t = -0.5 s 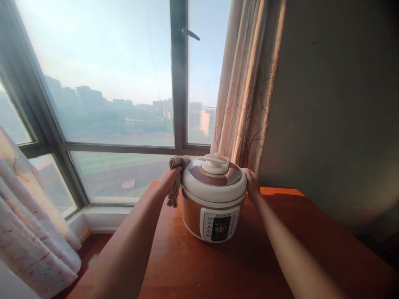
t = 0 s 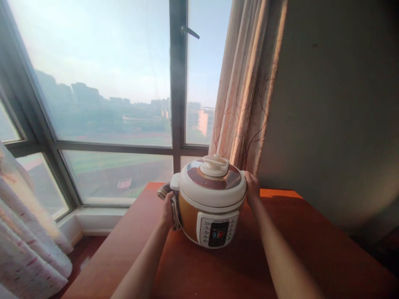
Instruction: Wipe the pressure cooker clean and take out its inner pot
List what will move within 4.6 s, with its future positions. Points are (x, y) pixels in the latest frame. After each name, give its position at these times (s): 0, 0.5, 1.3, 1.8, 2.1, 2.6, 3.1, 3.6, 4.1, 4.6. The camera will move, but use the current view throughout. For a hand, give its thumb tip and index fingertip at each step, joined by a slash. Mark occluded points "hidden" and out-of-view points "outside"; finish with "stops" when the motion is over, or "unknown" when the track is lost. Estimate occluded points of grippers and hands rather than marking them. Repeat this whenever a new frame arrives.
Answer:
grey patterned cloth: (171, 203) (198, 233) (178, 174) stops
white and brown cooker lid: (213, 178) (213, 178) (213, 178) (213, 178) (213, 178) (212, 179) (214, 173) (236, 178) (273, 197) (308, 237)
left hand: (176, 191)/(181, 192) (216, 255)/(199, 227) (182, 167)/(184, 165) (182, 169)/(183, 168) stops
right hand: (246, 171)/(243, 179) (247, 171)/(242, 180) (250, 172)/(244, 179) (247, 169)/(243, 175) (224, 153)/(223, 153) (205, 160)/(211, 159) (212, 153)/(217, 155) (228, 156)/(232, 153) (266, 172)/(265, 168) (297, 206)/(299, 201)

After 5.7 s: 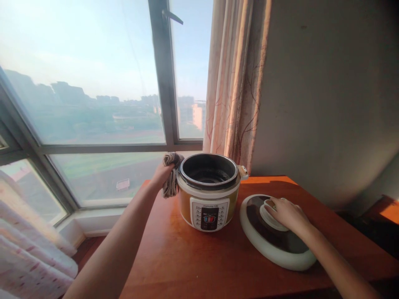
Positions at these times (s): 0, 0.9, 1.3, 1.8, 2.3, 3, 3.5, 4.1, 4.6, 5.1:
grey patterned cloth: (171, 173) (173, 173) (174, 169) (177, 159) (169, 139) (149, 192) (150, 242) (151, 250) (108, 241) (188, 225)
dark metal inner pot: (209, 171) (208, 171) (206, 168) (202, 161) (203, 144) (200, 195) (198, 259) (199, 262) (194, 288) (194, 288)
white and gold pressure cooker body: (208, 203) (208, 203) (206, 197) (202, 186) stops
left hand: (174, 165)/(175, 163) (188, 165)/(183, 161) (184, 164)/(182, 162) (183, 158)/(180, 153) (176, 134)/(172, 131) (159, 184)/(152, 182) (159, 237)/(158, 232) (163, 232)/(162, 223) (110, 230)/(109, 216) (194, 218)/(192, 195)
right hand: (266, 204)/(267, 201) (232, 170)/(234, 172) (231, 168)/(231, 168) (224, 161)/(225, 162) (231, 140)/(231, 142) (243, 187)/(239, 171) (239, 250)/(233, 234) (235, 238)/(229, 231) (253, 235)/(251, 223) (202, 243)/(197, 209)

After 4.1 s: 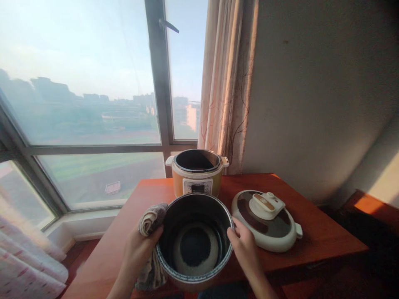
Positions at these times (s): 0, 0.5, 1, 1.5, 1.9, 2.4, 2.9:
grey patterned cloth: (152, 241) (113, 232) (186, 213) (215, 211) (197, 222) (200, 221) (212, 241)
left hand: (162, 224)/(160, 217) (114, 222)/(113, 210) (191, 207)/(189, 188) (212, 239)/(213, 201) (196, 218)/(195, 205) (195, 221)/(200, 204) (197, 259)/(209, 243)
right hand: (227, 226)/(222, 221) (242, 222)/(241, 213) (199, 224)/(194, 200) (203, 221)/(201, 206) (201, 228)/(201, 211) (211, 208)/(210, 195) (234, 237)/(222, 230)

